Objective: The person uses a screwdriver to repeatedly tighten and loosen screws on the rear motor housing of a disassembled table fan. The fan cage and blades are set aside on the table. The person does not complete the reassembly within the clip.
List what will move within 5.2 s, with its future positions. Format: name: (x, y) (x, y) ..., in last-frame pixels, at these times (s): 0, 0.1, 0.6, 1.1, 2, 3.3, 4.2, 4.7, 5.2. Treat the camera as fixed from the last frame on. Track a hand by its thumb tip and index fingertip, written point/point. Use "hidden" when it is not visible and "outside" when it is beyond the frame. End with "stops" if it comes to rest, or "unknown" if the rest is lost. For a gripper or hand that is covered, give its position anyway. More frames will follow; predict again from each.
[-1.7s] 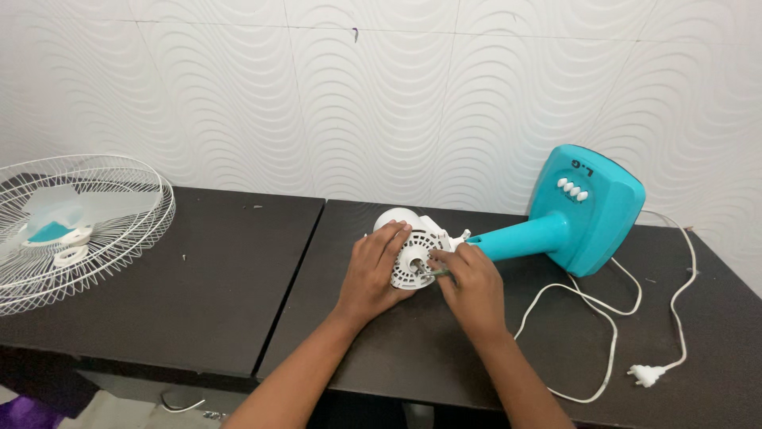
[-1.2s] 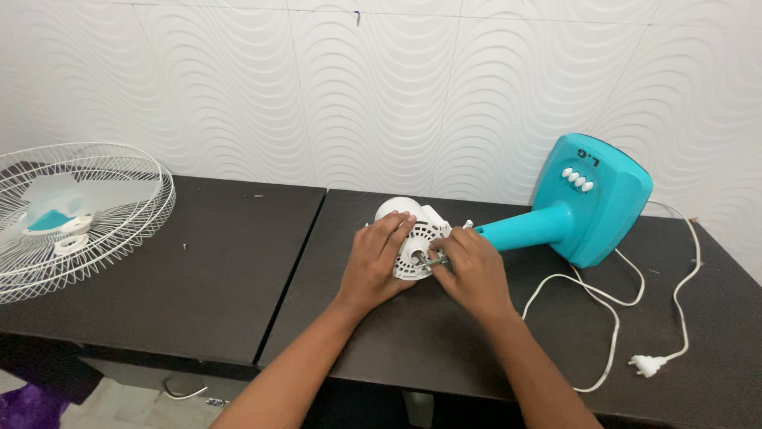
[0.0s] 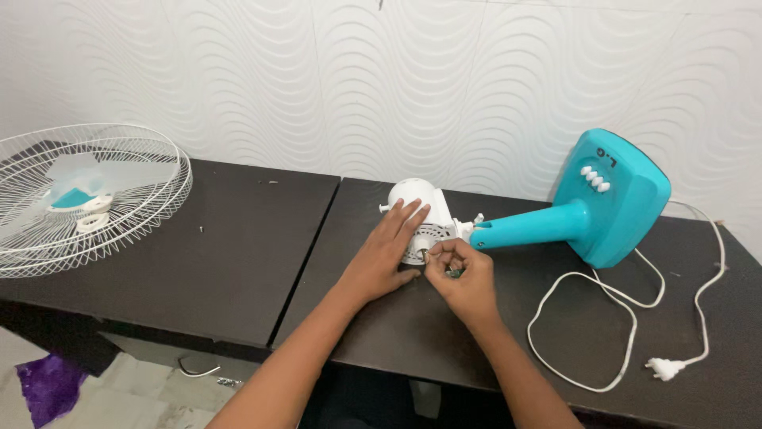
teal table fan body with white motor housing: (525, 228) (527, 224) (494, 224) (494, 224) (494, 224) (524, 226) (569, 251) (578, 249) (578, 246)
green-handled screwdriver: (454, 272) (444, 264) (355, 245) (341, 227) (340, 260) (450, 265) (479, 268) (502, 294) (479, 297)
small metal screw: hidden hidden (295, 236) (227, 230) hidden (186, 262) stops
left hand: (418, 271)/(429, 207) (410, 266)/(415, 219) (323, 246)/(323, 235) (277, 220)/(274, 219) (201, 229)/(196, 232) (415, 277)/(422, 206) (454, 278)/(443, 213) stops
right hand: (428, 259)/(432, 252) (417, 254)/(421, 249) (324, 241)/(325, 241) (310, 223)/(312, 213) (312, 256)/(311, 246) (428, 263)/(449, 273) (482, 273)/(474, 271) (495, 285)/(493, 276) (469, 295)/(467, 284)

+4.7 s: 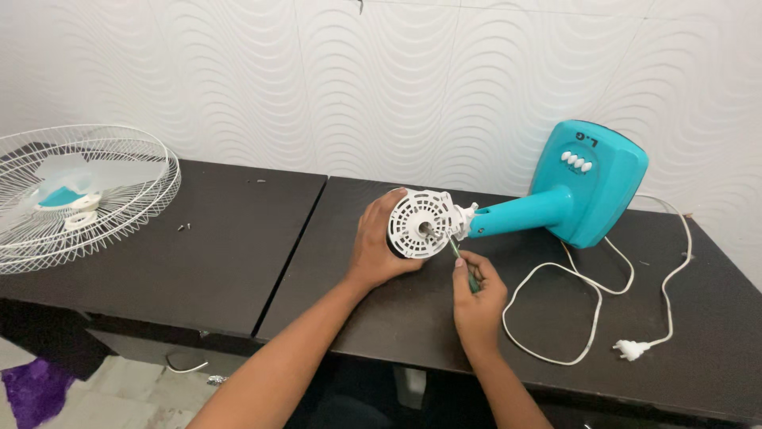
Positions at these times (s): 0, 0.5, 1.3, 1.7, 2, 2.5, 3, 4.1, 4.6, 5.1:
teal table fan body with white motor housing: (519, 214) (520, 212) (516, 209) (512, 211) (510, 209) (508, 210) stops
green-handled screwdriver: (466, 269) (445, 273) (441, 271) (436, 270) (437, 265) (433, 261) stops
right hand: (460, 261)/(458, 254) (436, 271)/(434, 262) (433, 270)/(431, 256) stops

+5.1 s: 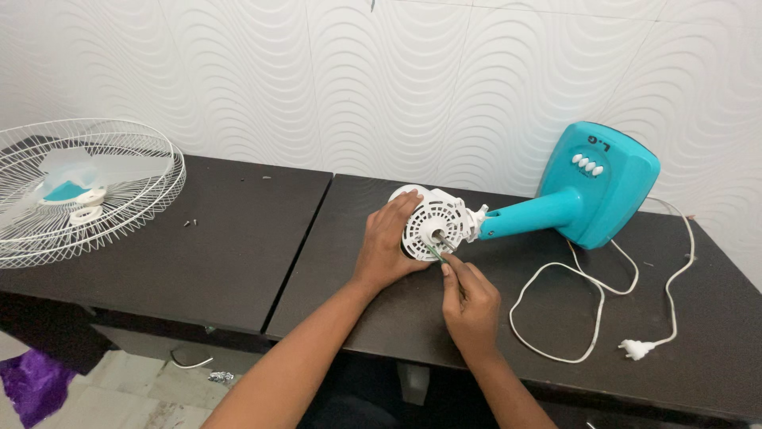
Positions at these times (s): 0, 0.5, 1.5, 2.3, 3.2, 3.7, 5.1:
green-handled screwdriver: (443, 260) (443, 259) (450, 252) (436, 245) hidden hidden (434, 245)
right hand: (445, 268)/(442, 256) (446, 268)/(443, 255) (448, 274)/(440, 243) (436, 264)/(429, 246) (427, 250)/(438, 248) (436, 267)/(426, 244) (434, 261)/(439, 247)

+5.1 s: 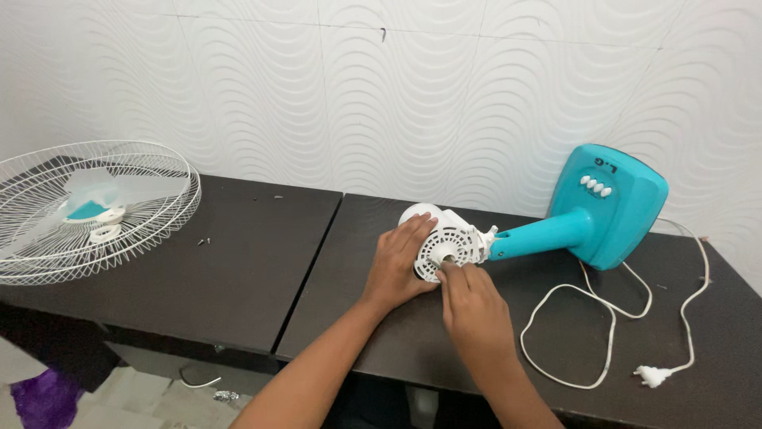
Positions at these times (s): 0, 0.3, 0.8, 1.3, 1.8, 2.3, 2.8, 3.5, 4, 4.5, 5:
right hand: (441, 283)/(446, 269) (448, 284)/(452, 270) (446, 285)/(453, 278) (445, 281)/(452, 280) (446, 282)/(452, 282) (440, 287)/(447, 272) (444, 295)/(446, 278) (440, 295)/(444, 276) (433, 292)/(444, 275) (447, 302)/(440, 272) (438, 297)/(440, 272)

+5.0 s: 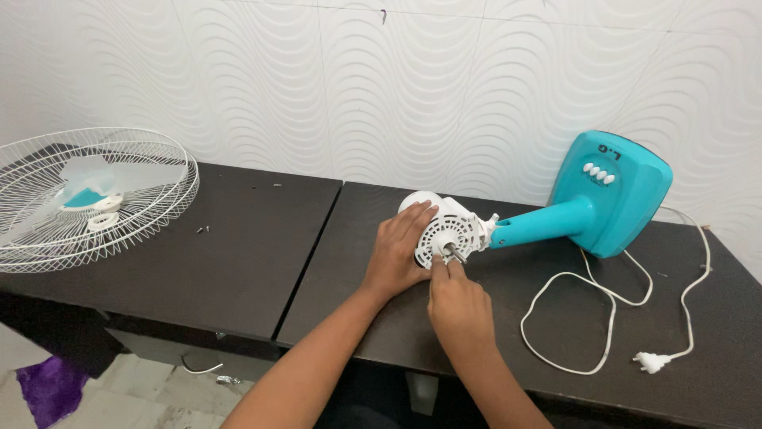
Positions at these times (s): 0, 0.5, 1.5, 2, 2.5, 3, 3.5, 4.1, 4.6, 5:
green-handled screwdriver: (443, 255) (436, 263) (439, 255) (440, 266) (442, 278) (455, 287) stops
right hand: (438, 284)/(439, 260) (428, 274)/(441, 263) (437, 269)/(445, 261) (434, 272)/(445, 270) (446, 282)/(439, 265) (445, 282)/(451, 276) stops

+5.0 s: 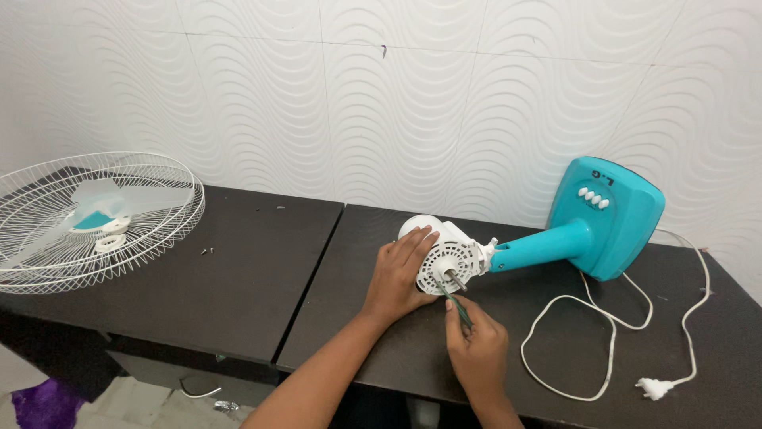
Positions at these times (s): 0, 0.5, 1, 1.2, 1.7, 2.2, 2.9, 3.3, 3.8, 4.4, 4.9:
right hand: (451, 304)/(453, 296) (463, 300)/(467, 301) (452, 307)/(460, 307) (456, 308)/(460, 304) (449, 308)/(456, 299) (456, 312)/(452, 304) (452, 304)/(456, 295) (453, 301)/(455, 293) (455, 304)/(457, 290) (457, 299)/(457, 291) (452, 314)/(443, 301)

